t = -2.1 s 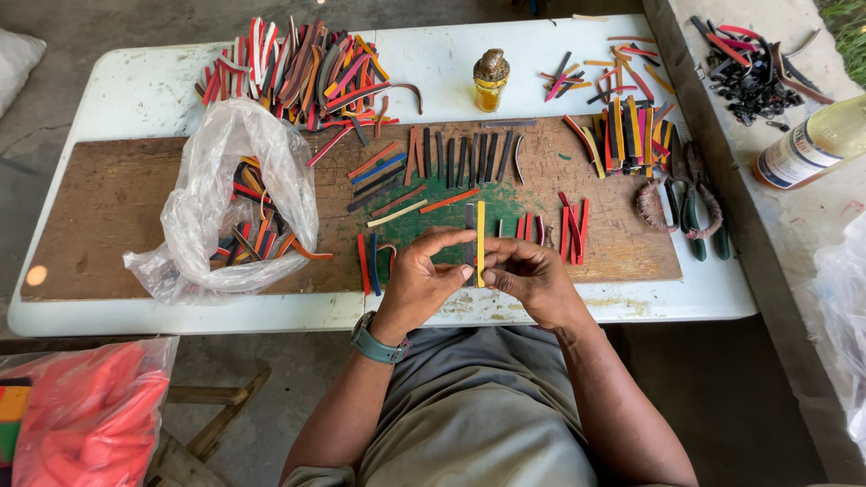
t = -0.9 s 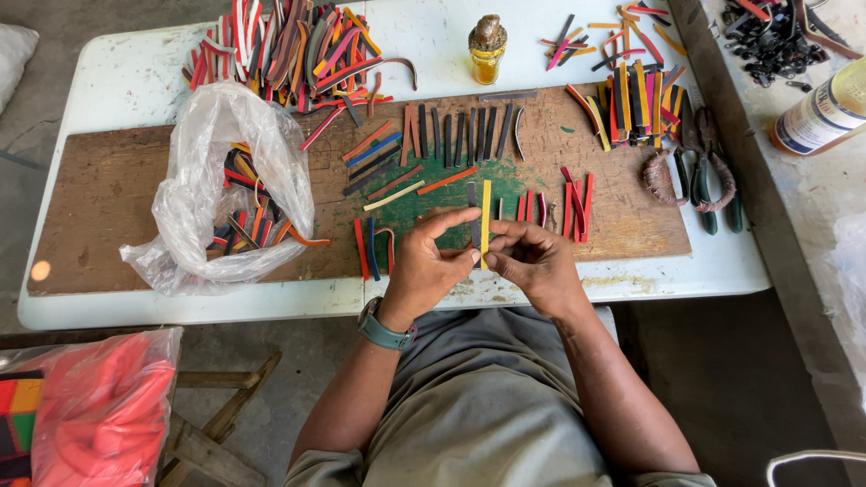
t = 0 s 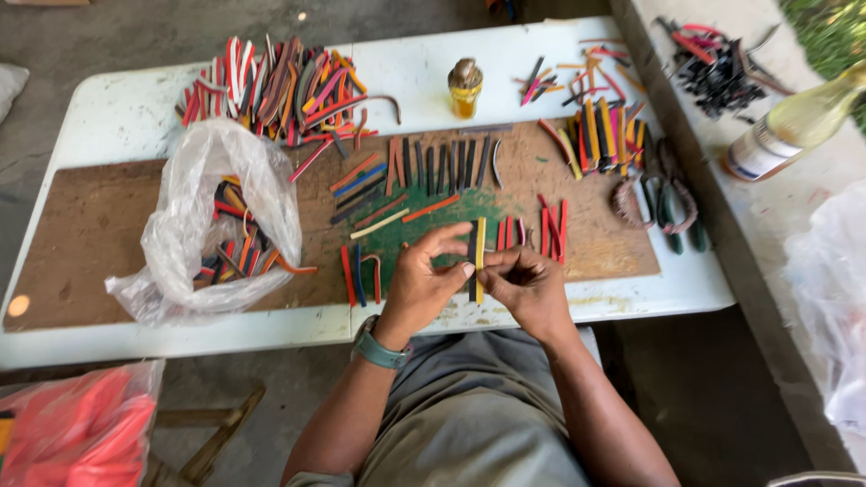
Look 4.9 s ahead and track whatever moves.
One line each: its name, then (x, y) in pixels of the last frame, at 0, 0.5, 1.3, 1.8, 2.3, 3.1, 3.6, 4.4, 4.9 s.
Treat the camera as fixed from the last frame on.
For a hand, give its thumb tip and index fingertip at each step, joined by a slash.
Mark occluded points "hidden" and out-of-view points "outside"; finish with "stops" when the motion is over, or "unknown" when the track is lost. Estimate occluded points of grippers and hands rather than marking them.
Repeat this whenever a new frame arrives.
yellow strip: (480, 260) (494, 261) (488, 275) (493, 281) (490, 286) hidden hidden hidden hidden
dark gray strip: (472, 260) (484, 262) (481, 274) (484, 280) (483, 285) hidden hidden hidden hidden
curved dark strip with pale edge: (494, 162) (494, 162) (494, 162) (494, 162) (494, 162) (494, 162) (507, 157) (329, 262) (319, 272)
left hand: (472, 263)/(470, 226) (482, 250)/(471, 216) (484, 254)/(484, 228) (485, 250)/(485, 227) (491, 246)/(482, 221) (419, 228)/(411, 215) (429, 233)/(423, 223) (350, 266)/(350, 263) (336, 270)/(330, 262)
right hand: (482, 275)/(484, 264) (501, 258)/(502, 250) (501, 259)/(499, 242) (501, 257)/(498, 248) (498, 258)/(499, 253) (613, 131)/(620, 122) (509, 169)/(516, 146) (399, 252)/(390, 246) (371, 255)/(352, 255)

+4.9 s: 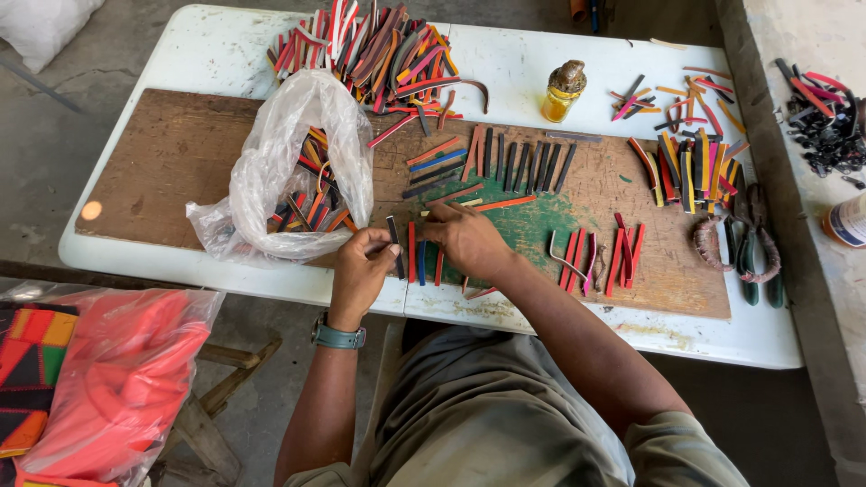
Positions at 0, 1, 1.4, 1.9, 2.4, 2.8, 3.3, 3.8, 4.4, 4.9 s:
curved dark strip with pale edge: (395, 245) (466, 223) (513, 243) (522, 230) (530, 217) (563, 244) (610, 254) (610, 253) (612, 252) (617, 254)
blue strip: (421, 262) (499, 207) (553, 200) (577, 219) (633, 231) (583, 256) (578, 260) (574, 259) stops
hooked red strip with pale edge: (440, 264) (495, 234) (527, 234) (539, 262) (541, 273) (541, 273) hidden hidden hidden hidden
left hand: (398, 247)/(392, 238) (469, 241)/(461, 234) (500, 253)/(490, 256) (543, 256)/(526, 261) (512, 243)/(504, 231) (532, 266)/(543, 236) (559, 282)/(586, 235) stops
right hand: (437, 240)/(418, 235) (493, 236)/(495, 228) (532, 224)/(536, 219) (568, 225)/(577, 224) (626, 241)/(626, 228) (584, 271)/(580, 257) (576, 283)/(576, 246) (574, 282)/(576, 246) (568, 282)/(572, 249) (566, 284)/(573, 253)

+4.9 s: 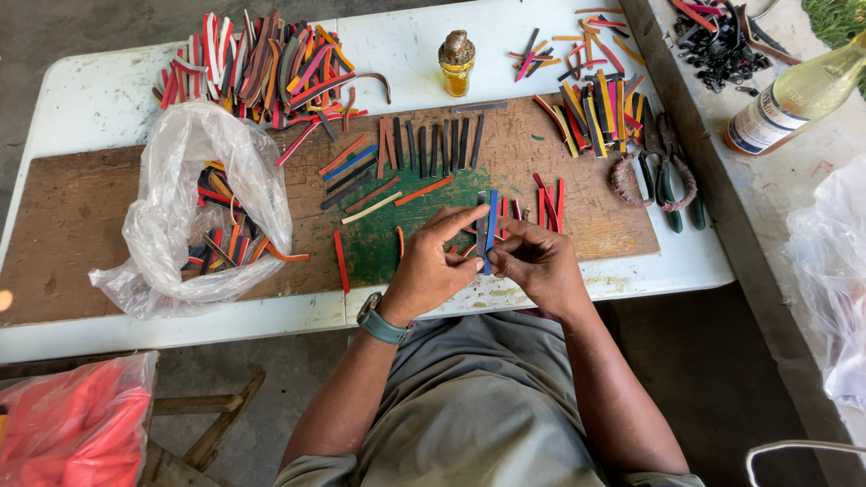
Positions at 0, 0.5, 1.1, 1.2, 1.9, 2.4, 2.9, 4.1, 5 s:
curved dark strip with pale edge: (480, 230) (493, 221) (485, 228) (484, 231) (486, 234) (479, 245) (478, 245) (478, 244) (475, 257)
blue strip: (490, 231) (499, 225) (491, 230) (491, 231) (492, 234) (488, 243) (485, 244) (486, 243) (481, 258)
left hand: (477, 257)/(490, 203) (481, 244)/(477, 194) (479, 241)/(468, 202) (479, 240)/(467, 203) (482, 241)/(466, 210) (480, 226)/(479, 219) (477, 228)/(467, 210) (478, 238)/(464, 211) (476, 238)/(472, 209)
right hand: (493, 256)/(495, 223) (497, 250)/(499, 222) (491, 255)/(491, 229) (490, 255)/(491, 230) (492, 246)/(491, 234) (494, 246)/(494, 240) (489, 246)/(493, 243) (492, 245)/(493, 242) (489, 245)/(487, 229)

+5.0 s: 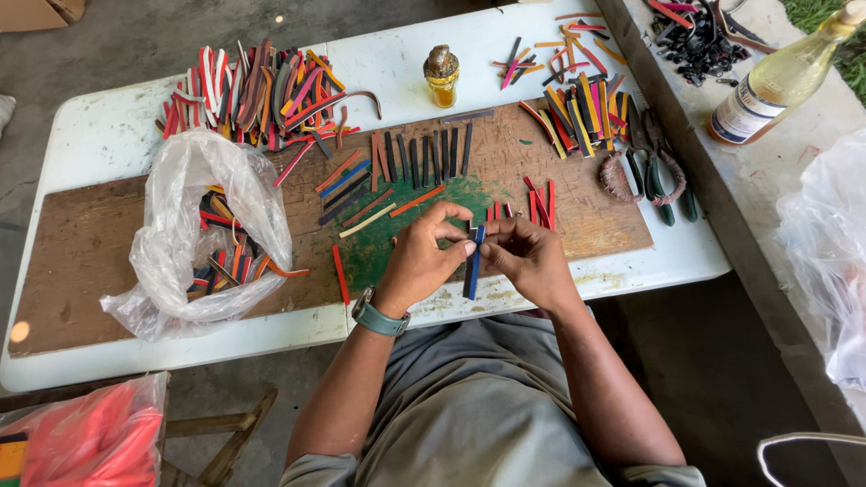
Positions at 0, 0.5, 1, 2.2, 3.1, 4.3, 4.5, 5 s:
curved dark strip with pale edge: (471, 262) (470, 265) (471, 268) (491, 276) (488, 261) (600, 101) (605, 117) (605, 117)
blue strip: (476, 262) (477, 265) (478, 268) (499, 274) (497, 259) (593, 102) (606, 116) (606, 116)
left hand: (470, 244)/(464, 215) (473, 235)/(465, 217) (473, 233)/(474, 222) (484, 248)/(461, 231) (486, 244)/(469, 218) (411, 240)/(409, 233) (410, 237)/(406, 228) (393, 247)/(391, 240)
right hand: (484, 249)/(481, 234) (488, 243)/(488, 236) (486, 246)/(485, 239) (501, 248)/(497, 240) (502, 252)/(499, 247) (612, 113)/(604, 106) (554, 129)/(551, 127) (493, 149)/(501, 145)

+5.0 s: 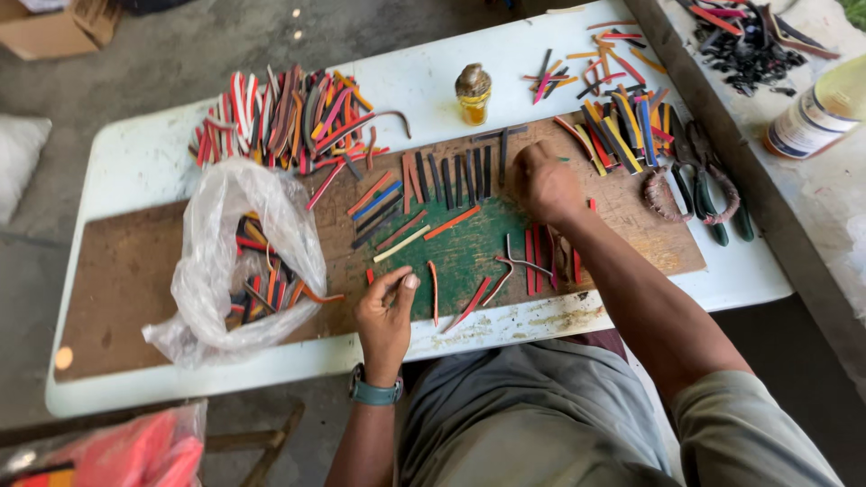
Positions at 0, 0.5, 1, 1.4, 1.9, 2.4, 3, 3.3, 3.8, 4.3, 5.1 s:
straight black strip: (503, 157) (488, 169) (405, 291) (388, 311) (447, 302) (474, 299) (477, 296) (482, 291) (492, 292) (498, 294) (505, 303)
orange strip: (452, 222) (452, 222) (452, 222) (438, 240) (472, 265) (485, 269) (485, 269) (492, 272) (490, 273) (497, 274) (500, 286)
left hand: (414, 280)/(411, 271) (429, 310)/(431, 300) (434, 290)/(435, 279) (411, 302)/(408, 290) (462, 299)/(462, 271) (474, 301)/(477, 267) (476, 300)/(478, 266) (476, 296)/(479, 264) (480, 289)/(480, 271) (484, 288)/(482, 271) (490, 290)/(479, 258)
right hand: (513, 174)/(520, 170) (502, 171)/(503, 171) (466, 270)/(466, 259) (461, 230)/(460, 229) (485, 297)/(475, 273) (493, 301)/(485, 279) (491, 302)/(485, 282) (490, 300)/(487, 284) (500, 292)/(494, 287) (504, 290)/(497, 290) (504, 288)/(502, 288)

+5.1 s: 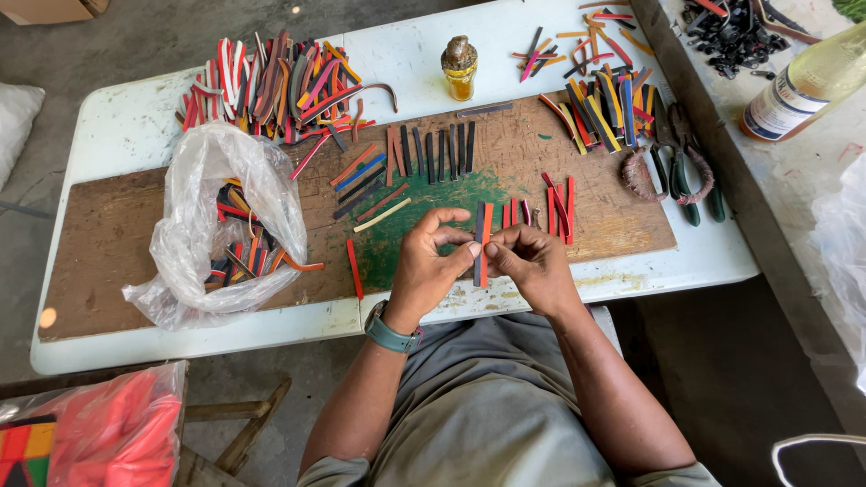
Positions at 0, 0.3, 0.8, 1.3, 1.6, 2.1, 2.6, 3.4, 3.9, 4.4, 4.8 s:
straight black strip: (479, 243) (479, 245) (482, 255) (483, 255) (482, 258) (484, 269) (492, 269) (502, 258) (501, 245) (610, 209) hidden
orange strip: (486, 243) (486, 245) (491, 255) (490, 255) (491, 257) (492, 270) (499, 269) (509, 258) (508, 245) (619, 208) hidden
left hand: (476, 248)/(466, 217) (478, 247)/(465, 218) (483, 246)/(474, 220) (482, 245)/(470, 216) (482, 246)/(472, 216) (485, 244)/(484, 222) (491, 239)/(483, 217) (500, 247)/(490, 219) (498, 245)/(484, 223) (537, 202)/(527, 197) (619, 179)/(610, 169)
right hand: (492, 249)/(490, 250) (491, 248)/(492, 251) (495, 248)/(495, 250) (495, 248)/(496, 251) (492, 251)/(495, 254) (503, 246)/(501, 239) (507, 236)/(505, 238) (517, 226)/(517, 227) (509, 246)/(511, 247) (626, 222)/(629, 214) (623, 225)/(619, 193)

